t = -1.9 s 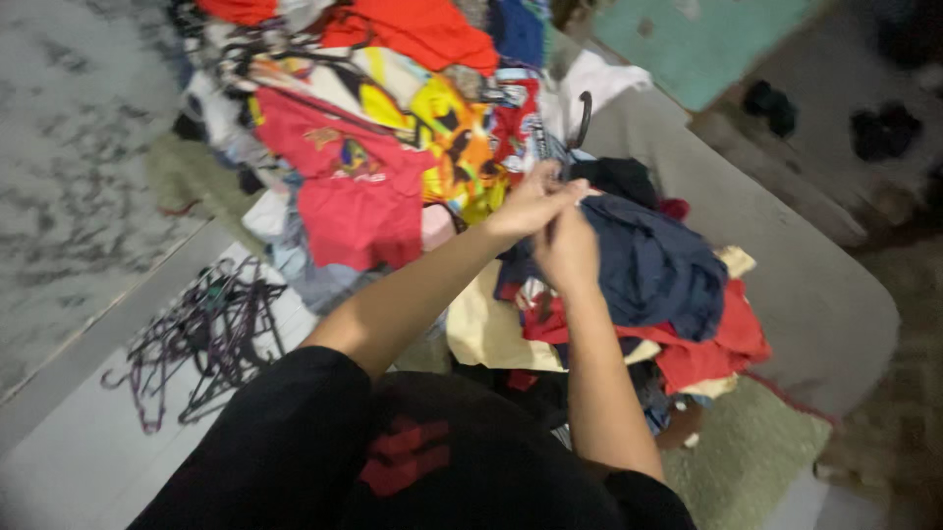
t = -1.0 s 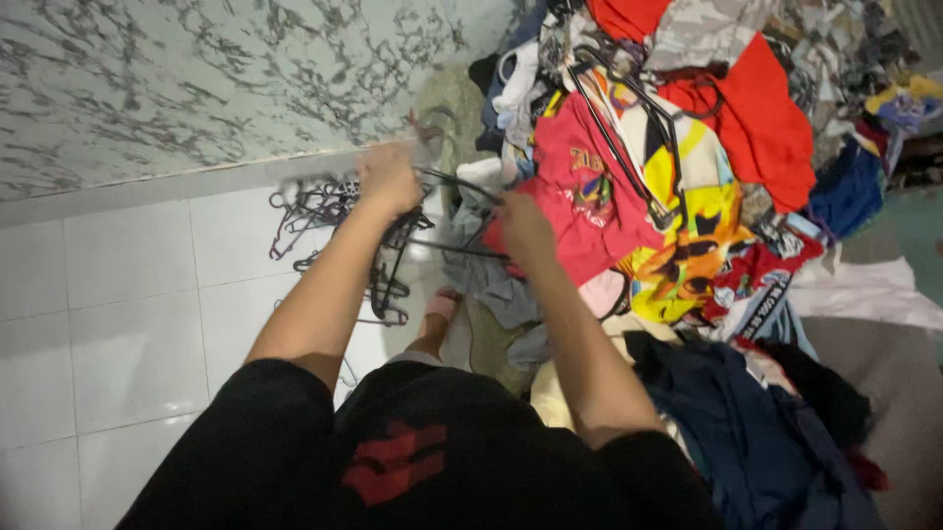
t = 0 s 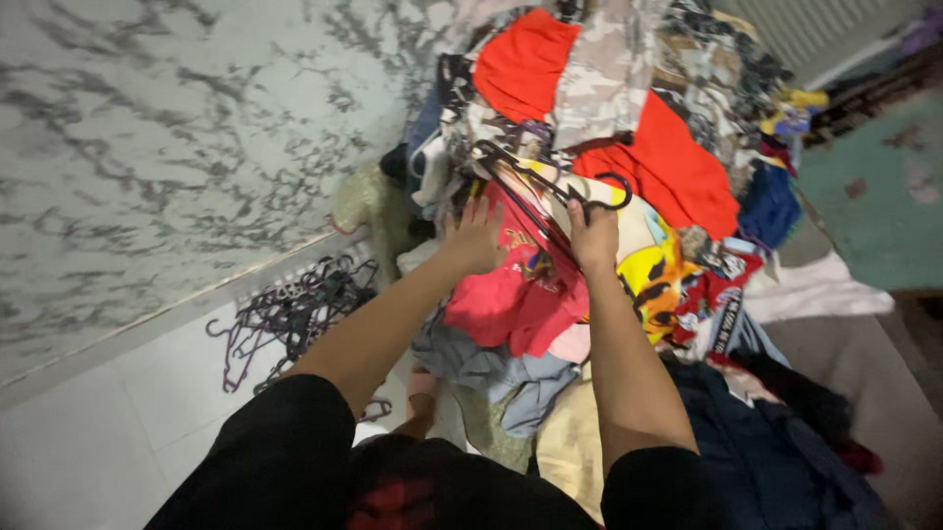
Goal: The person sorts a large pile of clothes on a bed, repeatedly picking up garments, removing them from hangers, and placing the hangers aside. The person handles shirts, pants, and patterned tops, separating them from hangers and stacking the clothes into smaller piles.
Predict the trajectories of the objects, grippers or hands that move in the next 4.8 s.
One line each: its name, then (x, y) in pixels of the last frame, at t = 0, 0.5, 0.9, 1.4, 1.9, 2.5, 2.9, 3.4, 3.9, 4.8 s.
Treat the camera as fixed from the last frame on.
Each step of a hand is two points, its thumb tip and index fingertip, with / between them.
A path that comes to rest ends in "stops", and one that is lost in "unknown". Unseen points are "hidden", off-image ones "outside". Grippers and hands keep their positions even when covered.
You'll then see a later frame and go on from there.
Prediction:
black plastic hanger: (557, 203) (684, 251) (728, 324) (782, 316) outside outside outside (882, 415) outside (482, 343)
coral printed shirt: (519, 277) (589, 303) (645, 366) (636, 353) (668, 358) (664, 409) (622, 411) (777, 436) (939, 518) (847, 509)
yellow multicolor patterned garment: (642, 253) (648, 342) (675, 293) (575, 245) (618, 271) (614, 313) (616, 326) (709, 351) (923, 434) (801, 433)
left hand: (507, 251)/(497, 202) (590, 210)/(596, 157) (641, 237)/(660, 224) (673, 272)/(651, 271) (704, 324)/(682, 323) (727, 387)/(764, 364) (685, 394)/(688, 390) (904, 468)/outside (903, 499)/outside (475, 325)/(457, 317)
right hand: (572, 202)/(582, 210) (745, 244)/(751, 281) (823, 324)/(819, 362) (894, 350)/(856, 393) outside outside outside (861, 416)/(871, 410) outside (550, 364)/(560, 358)

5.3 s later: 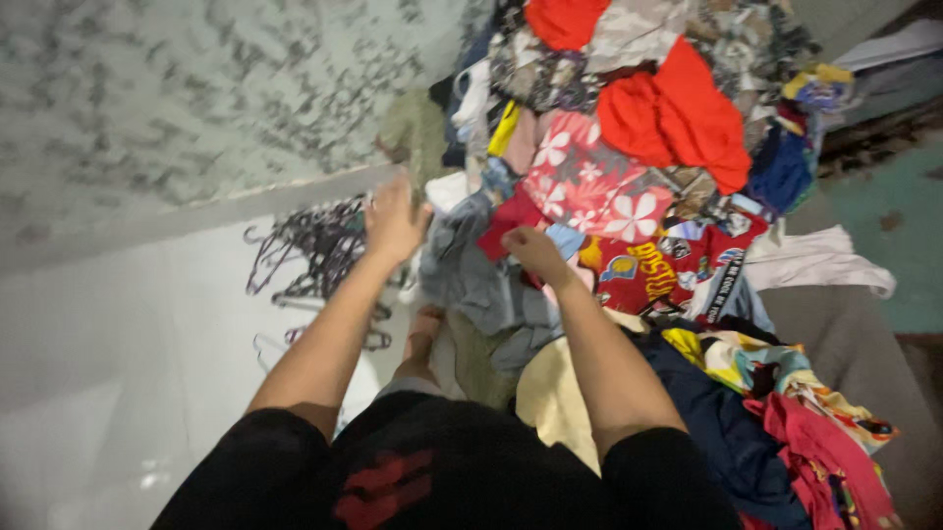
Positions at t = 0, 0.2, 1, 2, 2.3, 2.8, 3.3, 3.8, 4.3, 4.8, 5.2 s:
brown and white camouflage garment: (637, 32) (637, 32) (678, 34) (652, 230) (673, 278) (678, 351) (685, 357) (676, 406) (797, 407) (811, 385) (811, 385)
dusty pink plastic hanger: hidden hidden (650, 105) (727, 200) (770, 255) (830, 362) (862, 421) outside outside (762, 352) (546, 202)
left hand: (433, 210)/(403, 172) (502, 209)/(487, 174) (615, 123)/(620, 89) (667, 182)/(647, 147) (735, 230)/(718, 237) (770, 306)/(752, 303) (777, 309)/(761, 308) (804, 464)/(817, 462) outside (697, 283)/(718, 303) (487, 124)/(489, 139)
right hand: (506, 243)/(510, 241) (564, 194)/(561, 199) (663, 114)/(644, 132) (776, 246)/(788, 237) (754, 327)/(766, 307) (785, 382)/(795, 386) (857, 450)/(883, 460) outside outside (750, 368)/(775, 362) (584, 241)/(592, 220)

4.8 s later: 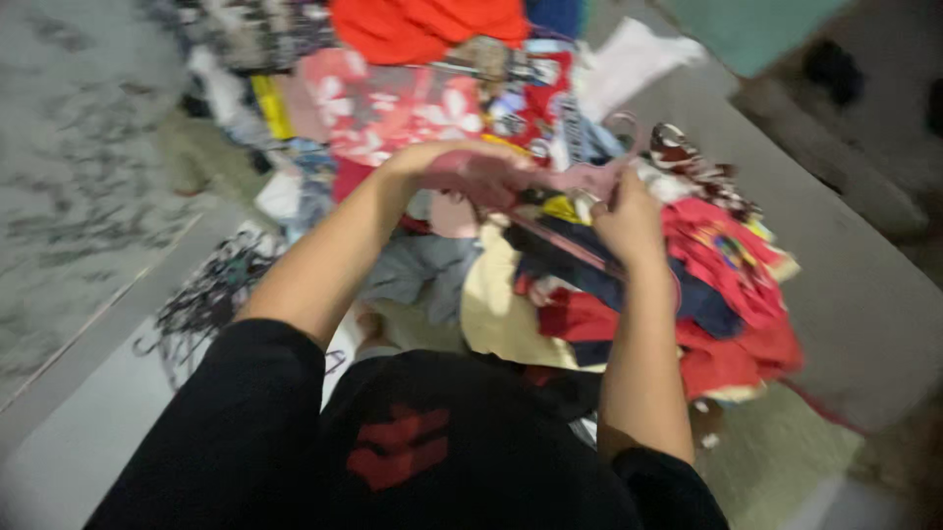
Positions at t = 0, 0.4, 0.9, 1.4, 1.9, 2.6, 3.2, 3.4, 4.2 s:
dusty pink plastic hanger: (553, 199) (318, 171) (185, 293) hidden hidden hidden hidden hidden hidden
bright orange-red garment: (424, 26) (424, 26) (424, 26) (396, 19) (363, 7) (467, 173) (507, 227) (535, 255) (745, 224)
purple plastic hanger: outside outside outside outside outside (519, 150) (613, 184) (630, 217) (805, 321)
left hand: (482, 164)/(519, 167) (208, 131)/(230, 142) (163, 119)/(162, 129) (332, 115)/(331, 95) (358, 142)/(351, 113) (482, 210)/(489, 162) (580, 198)/(562, 204) (565, 237)/(540, 223) (867, 150)/(859, 93)
right hand: (596, 203)/(613, 183) (402, 176)/(395, 152) (322, 162)/(323, 151) (413, 36)/(414, 36) (389, 84)/(373, 52) (541, 62)/(534, 104) (620, 161)/(623, 169) (685, 187)/(683, 189) (912, 291)/(858, 297)

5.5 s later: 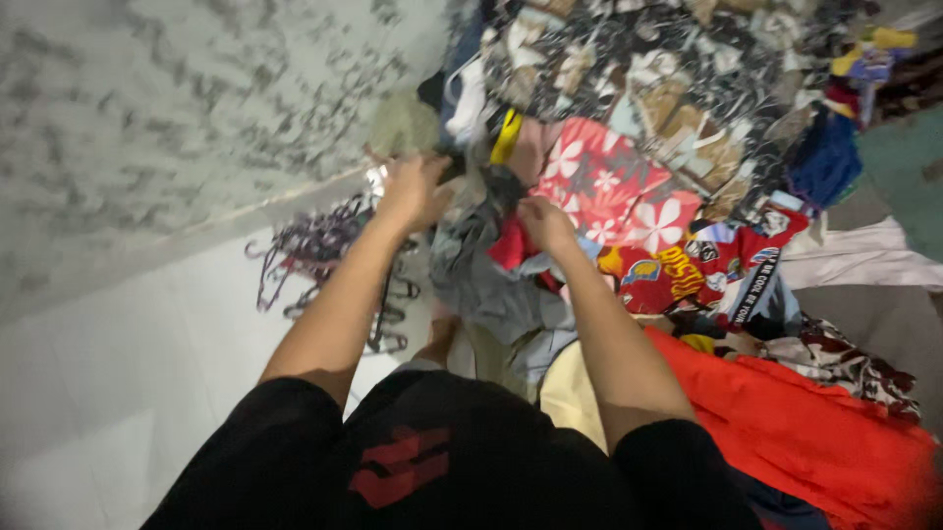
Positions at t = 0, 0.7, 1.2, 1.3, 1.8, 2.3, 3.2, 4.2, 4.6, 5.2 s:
black, tan and white patterned shirt: (656, 88) (664, 77) (648, 173) (660, 211) (673, 233) (771, 306) (847, 424) (866, 447) stops
bunch of purple hangers: hidden hidden (688, 28) (688, 28) (688, 28) (688, 28) (688, 28) (688, 28) (654, 30) (691, 62)
pink floral garment: (616, 188) (616, 188) (616, 188) (616, 188) (616, 188) (616, 188) (616, 188) (626, 146) (595, 142) (611, 165)
pale pink garment: hidden hidden hidden hidden (724, 143) (724, 143) (724, 143) (724, 143) (724, 143) (705, 113)
left hand: (454, 190)/(447, 160) (607, 172)/(619, 141) (609, 196)/(612, 181) (627, 233)/(633, 234) (683, 144)/(715, 116) (748, 268)/(782, 215) (861, 476)/(927, 449) (619, 185)/(631, 163) (573, 112)/(577, 90) (623, 50)/(628, 24)
right hand: (521, 210)/(525, 202) (620, 176)/(618, 171) (663, 186)/(658, 184) (681, 180)/(696, 186) (685, 243)/(684, 233) (860, 302)/(882, 313) outside (682, 103)/(732, 59) (636, 115)/(649, 106) (675, 157)/(687, 128)

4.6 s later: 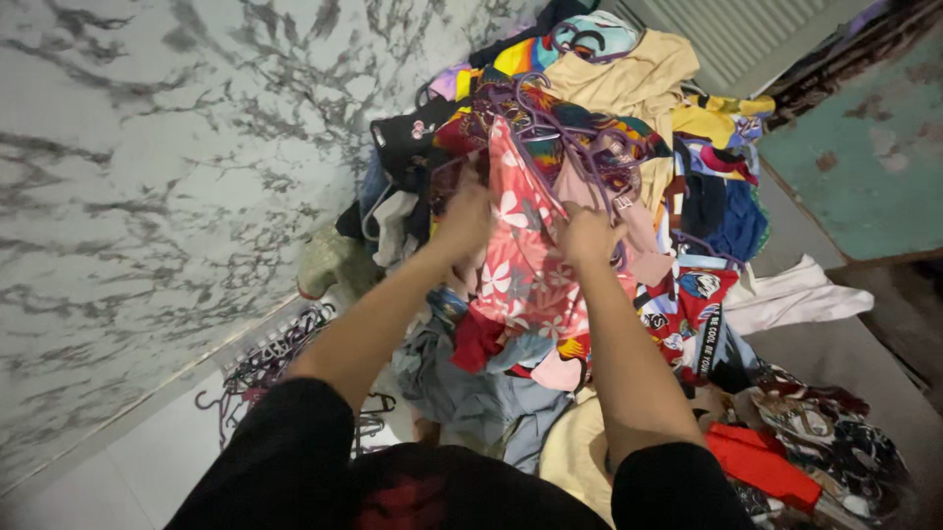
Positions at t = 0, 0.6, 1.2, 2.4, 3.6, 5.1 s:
bunch of purple hangers: (557, 155) (596, 185) (614, 254) (764, 502) (761, 466) (619, 403)
pink floral garment: (523, 243) (555, 281) (575, 449) outside outside outside
pale pink garment: (619, 228) (617, 216) (603, 296) (631, 319) (621, 345) (538, 390)
left hand: (496, 221)/(497, 199) (534, 161)/(535, 136) (562, 224)/(561, 222) (590, 315)/(595, 289) (564, 352)/(577, 333) (538, 332)/(532, 320)
right hand: (556, 217)/(567, 206) (599, 263)/(604, 238) (650, 238)/(694, 236) (816, 374)/(837, 343) (874, 383)/(886, 375) (631, 324)/(654, 330)

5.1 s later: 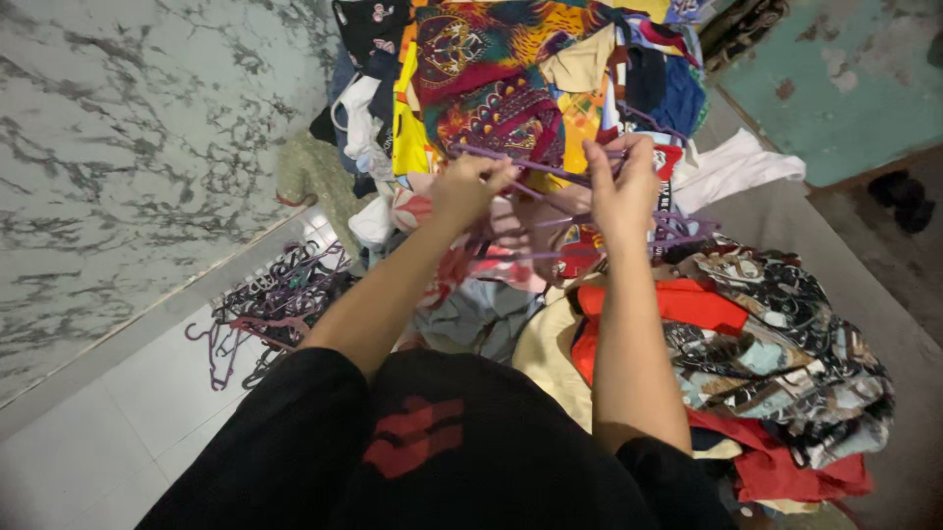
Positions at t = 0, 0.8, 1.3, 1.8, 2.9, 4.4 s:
bunch of purple hangers: (582, 203) (592, 204) (612, 213) (637, 286) (634, 326) (573, 224)
pink floral garment: (464, 250) (459, 264) (469, 255) (498, 262) (508, 260) (438, 242)
pale pink garment: (516, 236) (547, 261) (557, 262) (551, 256) (560, 248) (487, 189)
left hand: (513, 177)/(508, 171) (518, 192)/(517, 165) (541, 197)/(538, 170) (595, 203)/(596, 181) (595, 204)/(592, 203) (517, 79)/(524, 60)
right hand: (595, 147)/(617, 150) (687, 171)/(704, 171) (727, 184)/(742, 185) (766, 181)/(746, 169) (717, 227)/(717, 211) (571, 141)/(574, 134)

